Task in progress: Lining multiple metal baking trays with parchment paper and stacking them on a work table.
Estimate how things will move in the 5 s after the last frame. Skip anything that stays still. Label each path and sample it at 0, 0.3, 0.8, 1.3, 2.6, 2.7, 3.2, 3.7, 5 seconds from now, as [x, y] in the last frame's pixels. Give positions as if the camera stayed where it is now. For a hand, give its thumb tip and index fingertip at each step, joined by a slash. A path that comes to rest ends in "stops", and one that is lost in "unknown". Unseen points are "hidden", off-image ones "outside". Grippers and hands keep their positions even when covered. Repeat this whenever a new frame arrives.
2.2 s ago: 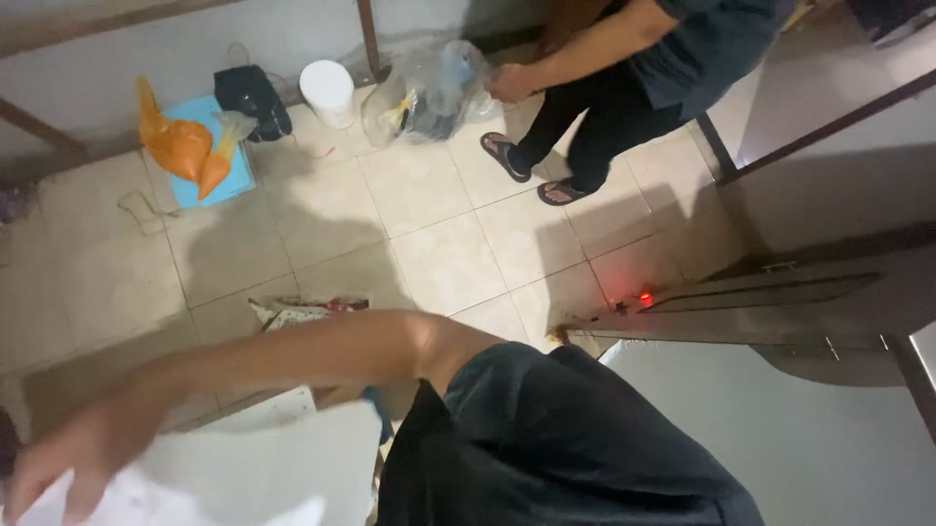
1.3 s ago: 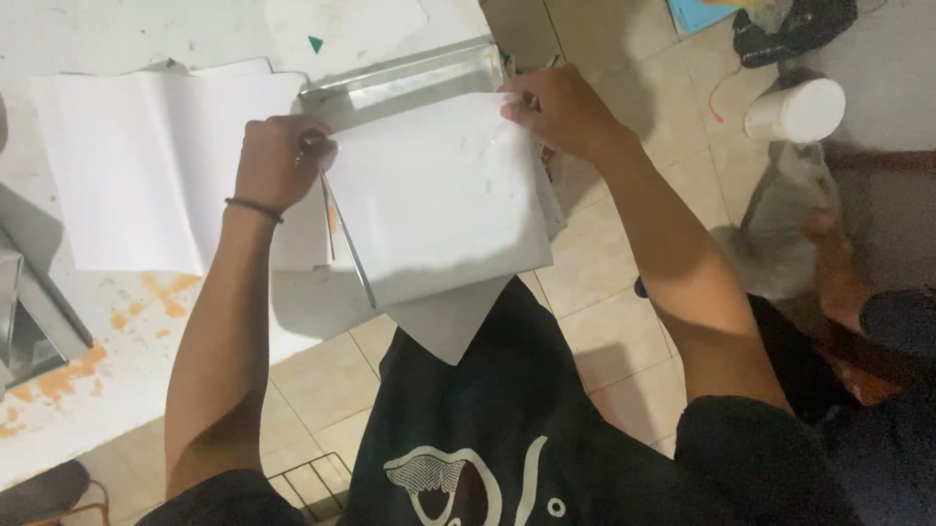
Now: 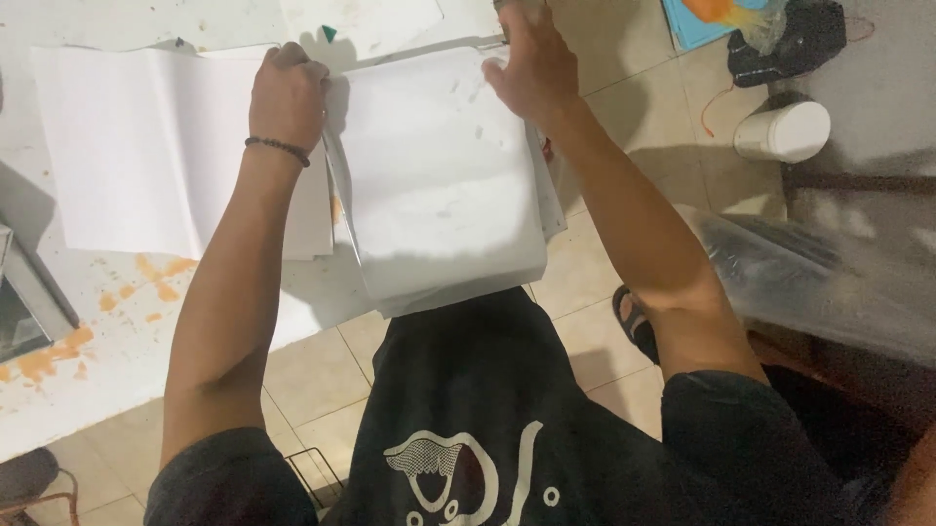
left hand: [309, 80]/[315, 93] [297, 84]/[309, 105] [307, 87]/[313, 93] [324, 77]/[331, 85] [347, 142]/[364, 110] [346, 145]/[367, 113] [369, 203]/[374, 183] [417, 296]/[412, 246] [389, 279]/[389, 282]
right hand: [488, 62]/[501, 31] [506, 46]/[492, 44] [508, 38]/[501, 59] [510, 42]/[501, 58] [500, 108]/[502, 114] [505, 100]/[503, 110] [483, 206]/[496, 151] [507, 299]/[488, 230] [501, 270]/[499, 260]

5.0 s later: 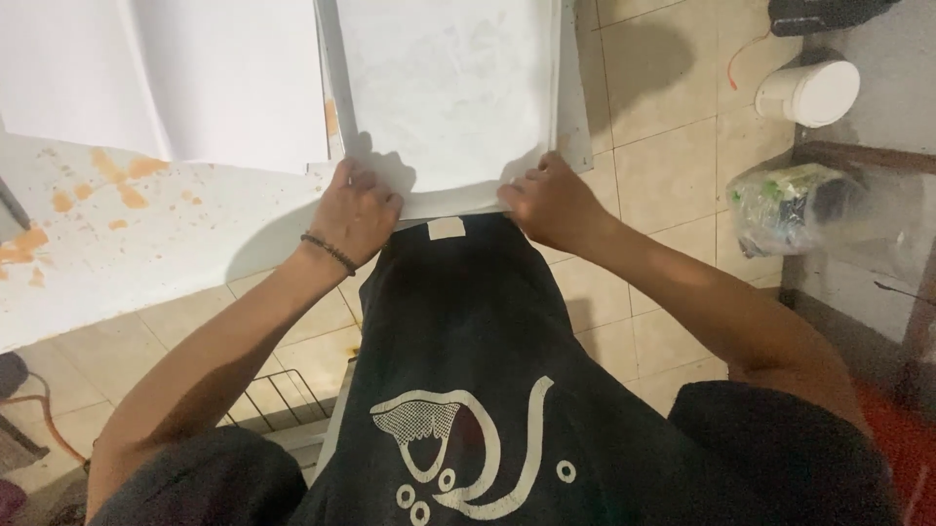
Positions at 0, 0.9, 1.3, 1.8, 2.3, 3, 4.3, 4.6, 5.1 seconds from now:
white parchment sheet: [446, 88] [452, 80] [451, 70] [452, 73] [457, 88] [450, 94] [457, 120] [457, 122] [450, 111]
left hand: [388, 207]/[388, 210] [373, 207]/[372, 205] [397, 234]/[365, 197] [393, 87]/[387, 56] [395, 208]/[396, 211] [396, 200]/[393, 205] [415, 215]/[419, 210] [420, 212]/[423, 215] [386, 220]/[392, 210]
right hand: [512, 209]/[511, 197] [517, 208]/[525, 203] [497, 188]/[535, 162] [549, 74]/[547, 84] [525, 201]/[530, 199] [519, 195]/[533, 207] [569, 186]/[582, 154] [532, 191]/[551, 177] [539, 196]/[550, 166]

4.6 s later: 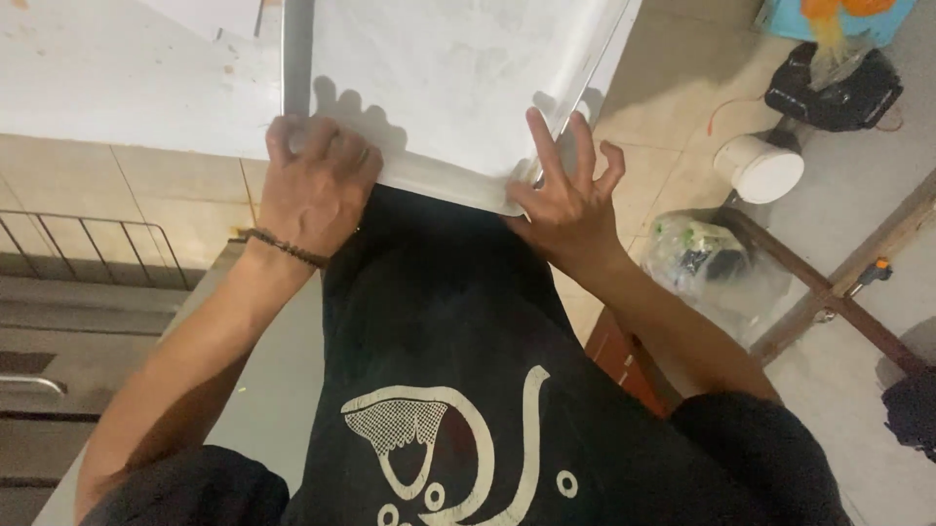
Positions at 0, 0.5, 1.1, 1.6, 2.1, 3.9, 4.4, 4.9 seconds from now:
metal baking tray: [439, 80] [439, 80] outside [445, 57] outside outside stops
white parchment sheet: [446, 83] [444, 69] [482, 9] [502, 151] outside hidden hidden hidden
metal baking tray: hidden hidden hidden hidden hidden hidden outside [449, 35]
white parchment sheet: hidden hidden hidden hidden hidden hidden [300, 83] [781, 385]
left hand: [361, 163]/[363, 167] [312, 158]/[325, 149] [256, 95]/[260, 91] [52, 334]/[64, 282] [304, 272]/[286, 220] unknown
right hand: [497, 197]/[523, 195] [503, 208]/[528, 181] [580, 160]/[579, 160] [666, 225]/[704, 224] outside unknown

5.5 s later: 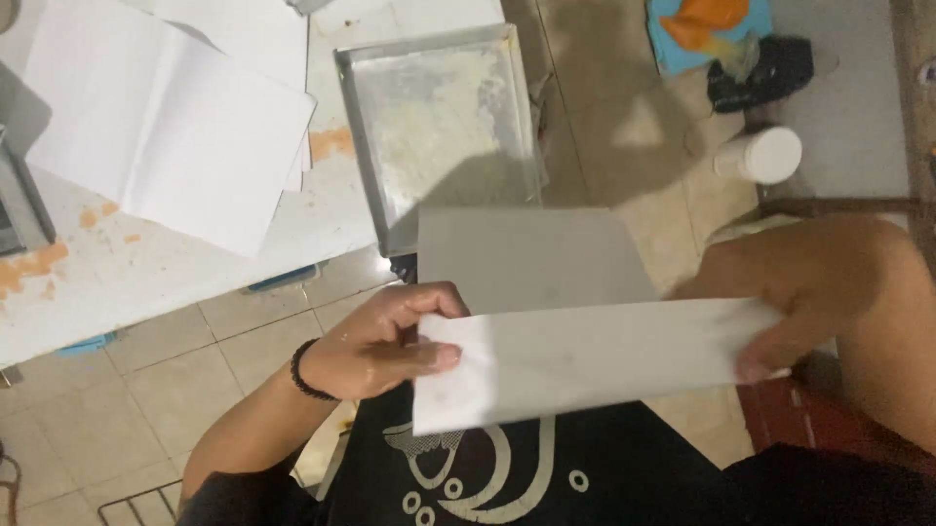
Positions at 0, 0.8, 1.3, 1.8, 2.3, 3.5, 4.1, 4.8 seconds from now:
white parchment sheet: [563, 321] [450, 153] [451, 134] [451, 143] stops
left hand: [457, 346]/[457, 339] [353, 100]/[363, 102] [341, 58]/[347, 50] [326, 43]/[332, 58] [330, 52]/[334, 63] [340, 44]/[346, 60] [340, 44]/[348, 55] [331, 47]/[343, 55]
right hand: [735, 364]/[697, 350] [537, 55]/[534, 59] [508, 37]/[511, 27] [511, 33]/[519, 27] [495, 29]/[504, 20] [506, 14]/[495, 30] [506, 13]/[500, 32] [515, 17]/[508, 19]

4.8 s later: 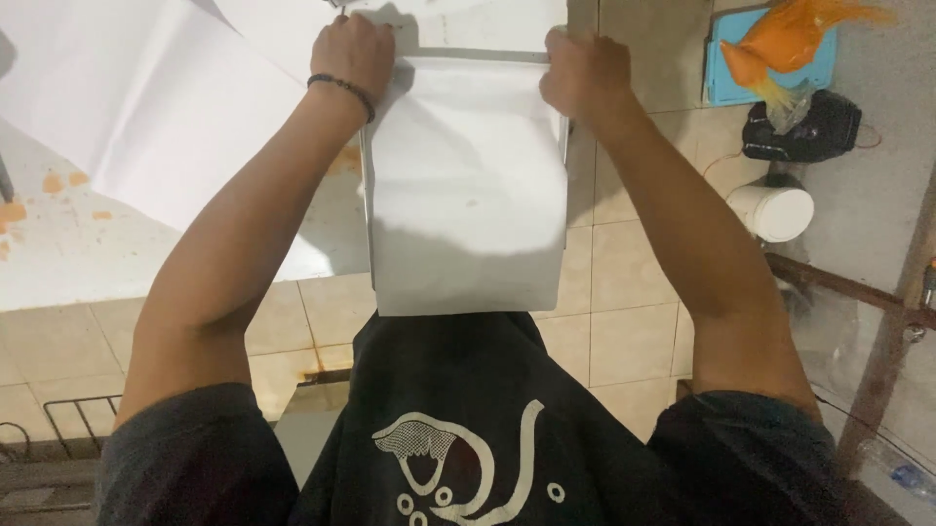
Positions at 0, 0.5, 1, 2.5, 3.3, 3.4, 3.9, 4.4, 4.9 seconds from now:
left hand: [360, 50]/[371, 58] [364, 47]/[374, 46] [383, 125]/[380, 121] [403, 284]/[409, 275] [398, 279]/[396, 282] [401, 277]/[400, 280] [407, 279]/[406, 282] [433, 251]/[434, 220] [455, 165]/[469, 137]
right hand: [573, 75]/[565, 73] [576, 58]/[558, 29] [554, 131]/[552, 128] [546, 288]/[527, 266] [532, 274]/[540, 278] [528, 272]/[534, 276] [512, 278]/[520, 281] [528, 214]/[535, 217] [524, 152]/[521, 144]

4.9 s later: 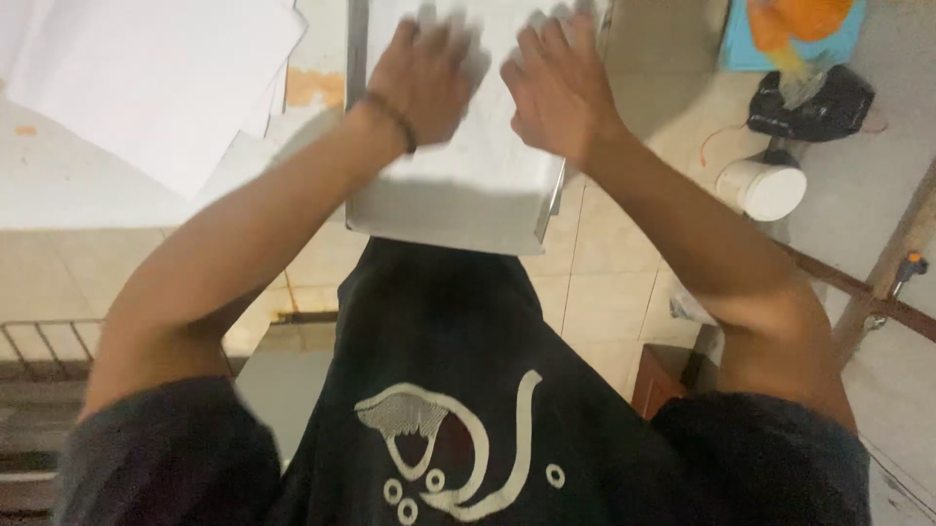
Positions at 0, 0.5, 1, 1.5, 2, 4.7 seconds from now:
metal baking tray: [465, 110] [465, 110] [471, 126] [471, 104] outside outside
white parchment sheet: [468, 117] [459, 125] [473, 130] [474, 107] outside outside
left hand: [448, 99]/[466, 65] [445, 197]/[452, 177] [385, 227]/[380, 222] [359, 163]/[345, 158] [189, 39]/[160, 13] [331, 197]/[334, 191]
right hand: [530, 91]/[526, 80] [551, 92]/[537, 70] [520, 233]/[524, 237] [544, 194]/[554, 198] outside unknown

